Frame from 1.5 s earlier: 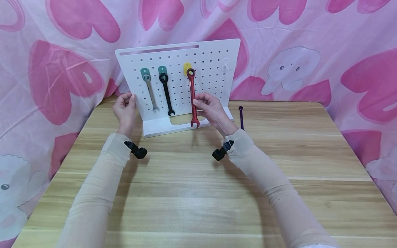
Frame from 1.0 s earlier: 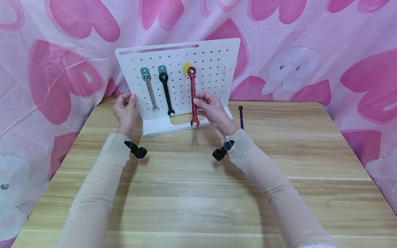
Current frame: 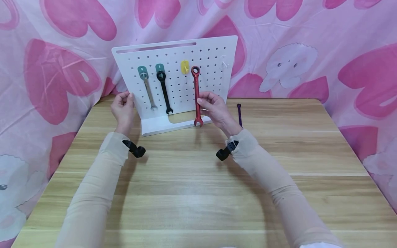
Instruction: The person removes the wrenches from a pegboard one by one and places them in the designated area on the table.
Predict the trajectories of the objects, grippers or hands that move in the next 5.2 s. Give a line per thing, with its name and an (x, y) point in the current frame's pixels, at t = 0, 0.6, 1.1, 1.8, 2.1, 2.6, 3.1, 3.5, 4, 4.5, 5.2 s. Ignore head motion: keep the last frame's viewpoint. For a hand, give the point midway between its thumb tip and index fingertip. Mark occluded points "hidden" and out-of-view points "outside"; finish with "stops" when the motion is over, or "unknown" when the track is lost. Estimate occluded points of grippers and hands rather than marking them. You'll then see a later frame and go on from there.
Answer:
red wrench: (197, 96) (204, 99) (213, 104) (226, 106) (234, 108) (246, 112) (250, 117) (250, 118) stops
right hand: (199, 97) (205, 101) (215, 104) (228, 107) (236, 108) (248, 113) (252, 117) (252, 117) stops

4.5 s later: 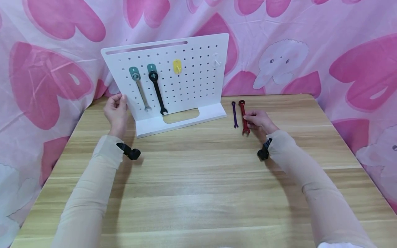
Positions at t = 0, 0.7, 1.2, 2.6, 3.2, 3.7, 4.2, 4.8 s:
right hand: (246, 117) (245, 117) (245, 117) (246, 119) (246, 119) (246, 118) (247, 115) (231, 107)

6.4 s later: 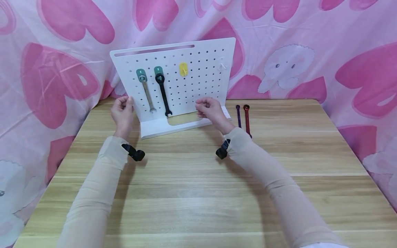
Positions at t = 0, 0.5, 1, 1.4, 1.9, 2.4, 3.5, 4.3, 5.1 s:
right hand: (196, 103) (190, 103) (185, 102) (182, 103) (179, 102) (175, 100) (169, 97) (167, 97) (165, 97)

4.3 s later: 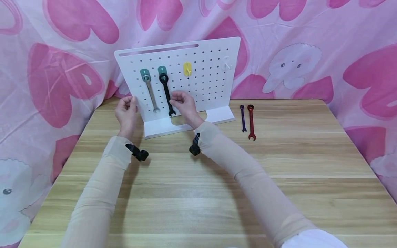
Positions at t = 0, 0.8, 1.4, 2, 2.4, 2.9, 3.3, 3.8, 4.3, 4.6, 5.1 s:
black wrench: (167, 95) (167, 95) (167, 95) (167, 96) (167, 97) (167, 98) (167, 99) (167, 100) stops
right hand: (170, 97) (168, 97) (168, 98) (167, 100) (167, 101) (167, 101) (168, 102) (167, 104) stops

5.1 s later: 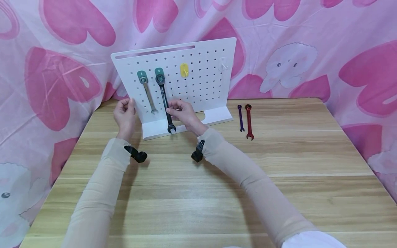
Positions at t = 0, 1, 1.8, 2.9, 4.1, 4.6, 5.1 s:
black wrench: (166, 104) (166, 107) (167, 108) (166, 109) (165, 108) (169, 107) (177, 107)
right hand: (166, 107) (167, 110) (167, 110) (165, 110) (164, 109) (168, 109) (176, 109)

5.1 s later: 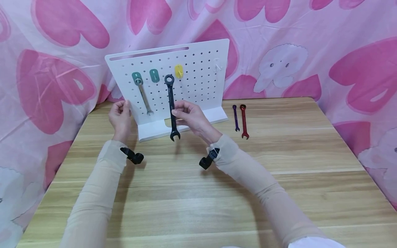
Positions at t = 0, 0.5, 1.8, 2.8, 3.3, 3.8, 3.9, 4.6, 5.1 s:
black wrench: (172, 107) (179, 110) (209, 113) (228, 116) (234, 117) (242, 118) (244, 119) (252, 119) (255, 120)
right hand: (172, 109) (179, 111) (209, 114) (230, 117) (236, 117) (244, 119) (246, 119) (254, 120) (258, 120)

